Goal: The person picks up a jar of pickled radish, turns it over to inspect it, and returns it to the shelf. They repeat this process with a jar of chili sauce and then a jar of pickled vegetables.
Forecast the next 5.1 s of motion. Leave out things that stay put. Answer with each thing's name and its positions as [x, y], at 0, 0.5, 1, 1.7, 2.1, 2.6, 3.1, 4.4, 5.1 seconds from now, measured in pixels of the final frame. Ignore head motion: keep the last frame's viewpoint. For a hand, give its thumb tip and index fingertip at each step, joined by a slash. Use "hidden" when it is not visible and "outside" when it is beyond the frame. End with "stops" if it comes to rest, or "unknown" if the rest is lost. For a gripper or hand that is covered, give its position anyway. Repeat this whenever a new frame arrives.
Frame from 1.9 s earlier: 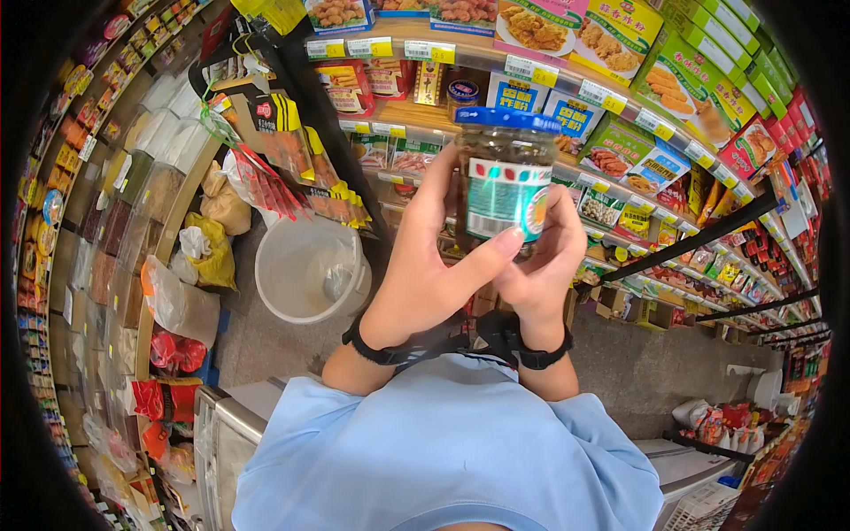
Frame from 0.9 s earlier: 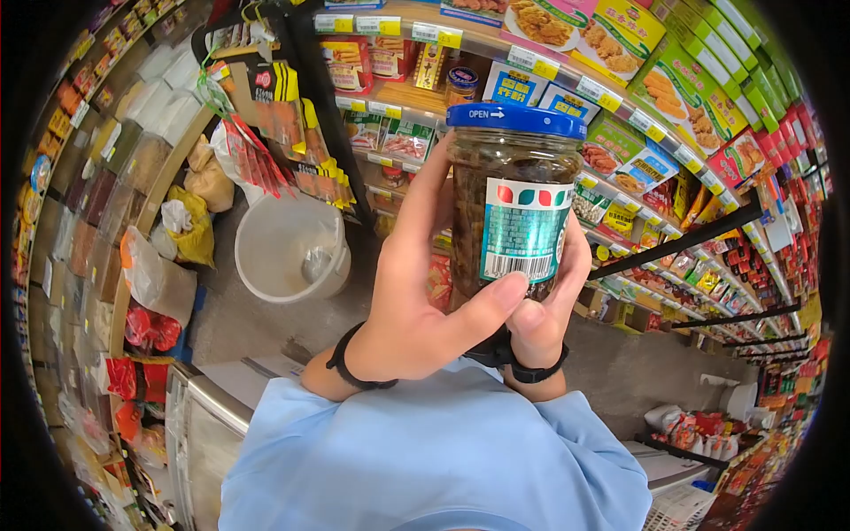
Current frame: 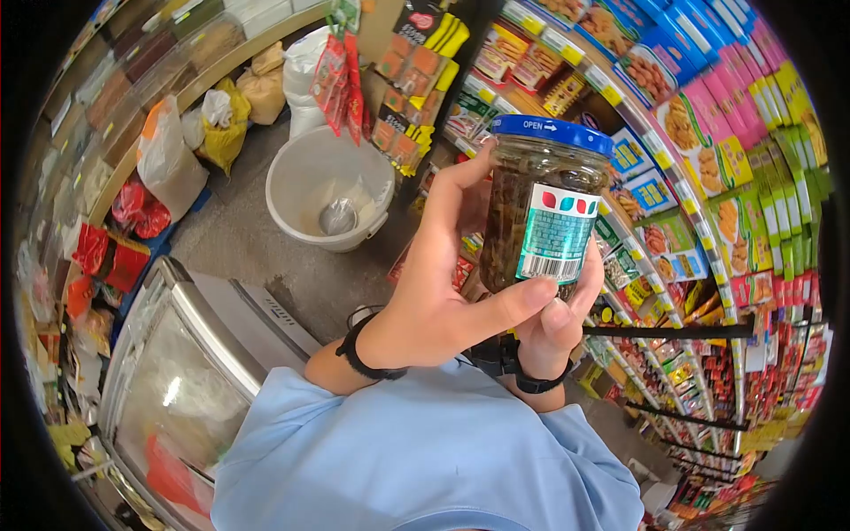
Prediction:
glass jar of pickles with teal label and blue lid: [545, 207] [283, 236] [200, 325] [187, 346] [185, 337] [178, 337] [177, 344] [323, 342] [348, 343]
left hand: [549, 298]/[497, 153] [298, 355]/[244, 191] [227, 432]/[164, 289] [212, 437]/[155, 310] [220, 427]/[151, 310] [214, 404]/[145, 299] [200, 425]/[153, 299] [317, 355]/[237, 317] [346, 360]/[267, 315]
right hand: [555, 307]/[545, 212] [300, 344]/[337, 215] [225, 409]/[255, 292] [215, 423]/[234, 323] [214, 412]/[224, 310] [198, 413]/[212, 315] [205, 423]/[212, 324] [374, 251]/[281, 280] [386, 251]/[307, 266]

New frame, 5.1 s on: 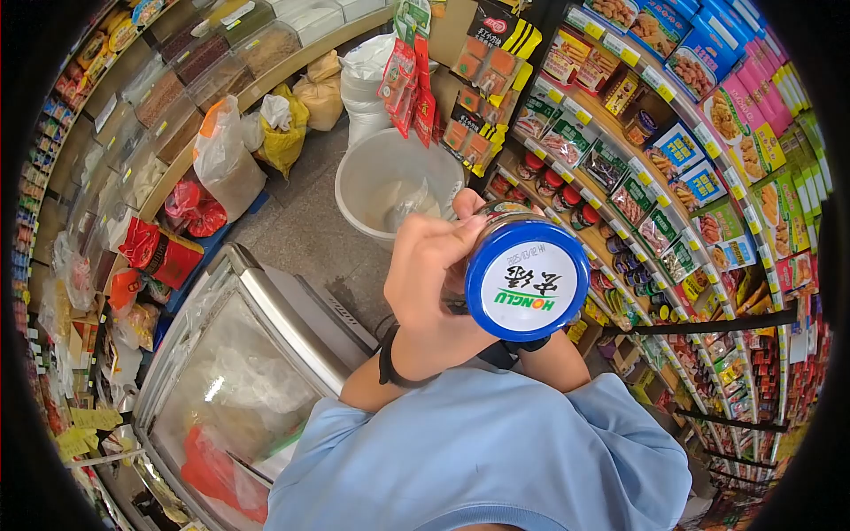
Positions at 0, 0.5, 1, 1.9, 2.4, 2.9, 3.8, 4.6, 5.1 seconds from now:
glass jar of pickles with teal label and blue lid: [522, 269] [531, 270] [547, 251] [621, 226] [659, 302] [662, 310] [663, 309] hidden hidden
left hand: [529, 280]/[477, 221] [539, 278]/[496, 220] [565, 256]/[531, 197] [615, 222]/[610, 211] [648, 310]/[656, 290] [666, 299]/[662, 273] [595, 317]/[586, 311] [499, 297]/[500, 296] [466, 374]/[471, 369]
right hand: [539, 197]/[466, 209] [558, 201]/[486, 215] [564, 202]/[505, 198] [626, 253]/[634, 253] [670, 311]/[670, 301] [662, 308]/[662, 318] [651, 298]/[654, 301] [602, 316]/[602, 317] [604, 232]/[612, 232]

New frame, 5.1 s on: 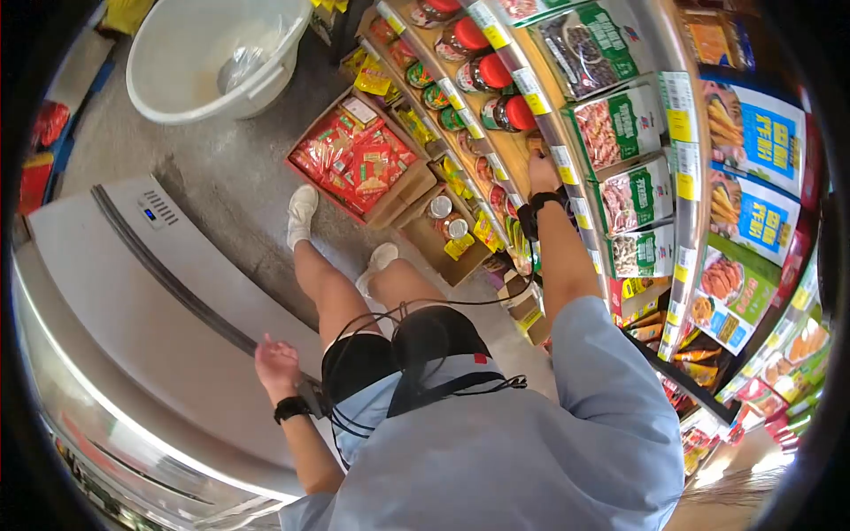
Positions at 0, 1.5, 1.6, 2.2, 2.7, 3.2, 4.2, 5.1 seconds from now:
chili sauce jar with orange label and blue lid: [537, 147] [562, 268] [652, 366] hidden hidden hidden hidden hidden
left hand: [259, 345]/[265, 337] [415, 385]/[421, 289] [596, 478]/[689, 338] unknown
right hand: [533, 150]/[546, 154] [550, 282]/[603, 219] [656, 396]/[715, 262] outside/[732, 518] unknown

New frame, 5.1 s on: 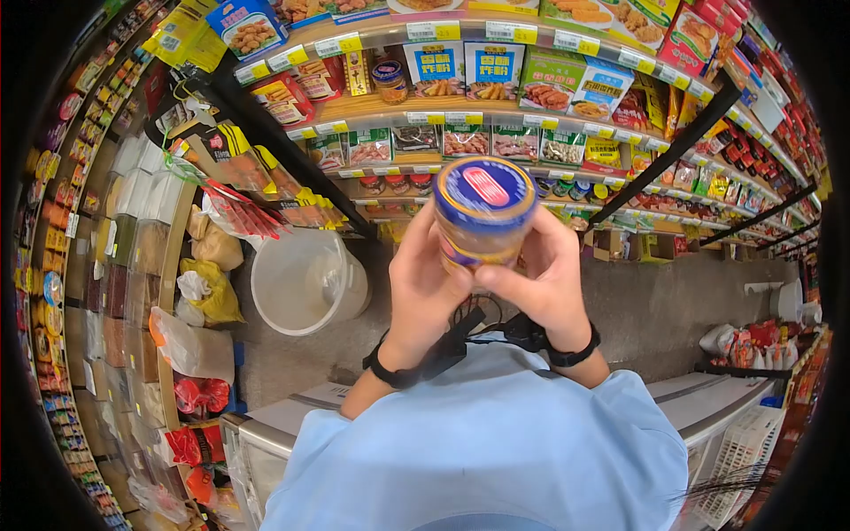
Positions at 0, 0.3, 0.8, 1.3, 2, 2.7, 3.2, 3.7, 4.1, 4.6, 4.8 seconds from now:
chili sauce jar with orange label and blue lid: [483, 215] [487, 235] [497, 208] [530, 200] [552, 225] [611, 231] [654, 217] [655, 209] [625, 185] [485, 155] [383, 181]
left hand: [470, 273]/[449, 195] [479, 281]/[443, 201] [491, 277]/[452, 201] [483, 267]/[464, 217] [488, 283]/[492, 245] [379, 280]/[382, 281] [366, 363]/[371, 363] [377, 349]/[371, 357] [375, 354]/[379, 356] [354, 323]/[361, 329] [322, 273]/[330, 278]
right hand: [486, 275]/[492, 193] [468, 291]/[478, 197] [544, 219]/[493, 178] [569, 183]/[468, 184] [559, 189]/[496, 186] [609, 212]/[569, 186] [656, 201]/[621, 184] [695, 221]/[619, 170] [658, 187]/[586, 157] [521, 145]/[468, 131] [410, 173]/[374, 153]

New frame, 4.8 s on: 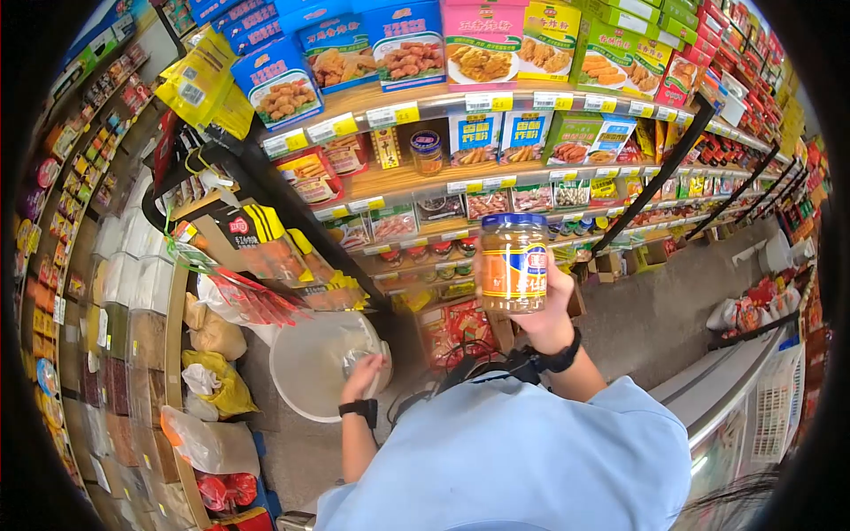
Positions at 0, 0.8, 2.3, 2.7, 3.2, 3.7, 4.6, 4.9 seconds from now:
chili sauce jar with orange label and blue lid: [514, 263] [523, 314] [517, 261] [506, 255] [485, 228] [486, 234] hidden hidden
dark pickled vegetable jar with blue label and blue lid: hidden hidden hidden hidden [509, 236] [509, 233] [519, 293] [596, 264]
left hand: [382, 358]/[387, 361] [409, 361]/[423, 340] [513, 369]/[505, 371] [564, 384]/[553, 398] [560, 375]/[550, 398] [542, 402]/[537, 414] [435, 320]/[430, 309] [537, 315]/[540, 248]
right hand: [553, 254]/[498, 236] [558, 315]/[478, 284] [513, 267]/[520, 254] [501, 260]/[506, 242] [483, 236]/[485, 218] [505, 239]/[505, 230] [525, 306]/[521, 275] [588, 293]/[605, 220]

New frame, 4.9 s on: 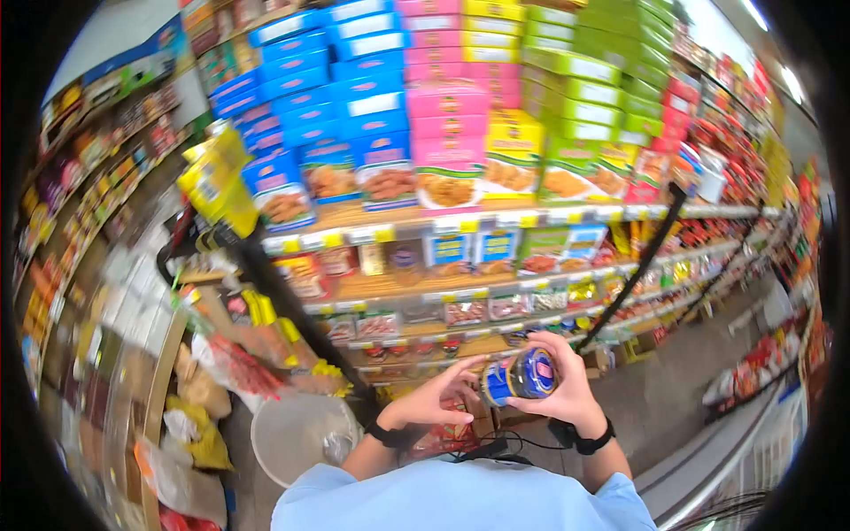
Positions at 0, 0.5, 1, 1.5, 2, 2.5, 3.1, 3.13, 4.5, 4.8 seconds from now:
dark pickled vegetable jar with blue label and blue lid: [518, 377] [534, 315] [548, 326] [553, 358] [546, 390] [532, 399] [522, 412] [520, 412] [464, 409] [427, 415]
left hand: [470, 417]/[480, 361] [520, 345]/[517, 312] [546, 359]/[535, 320] [540, 393]/[531, 342] [514, 426]/[527, 370] [502, 433]/[522, 384] [489, 452]/[507, 392] [488, 452]/[505, 392] [417, 438]/[452, 391] [388, 438]/[422, 397]
right hand: [511, 401]/[531, 339] [557, 352]/[585, 279] [540, 375]/[574, 306] [548, 411]/[579, 336] [539, 452]/[574, 361] [523, 452]/[563, 373] [519, 466]/[555, 378] [519, 465]/[554, 377] [480, 457]/[497, 420] [445, 461]/[462, 420]

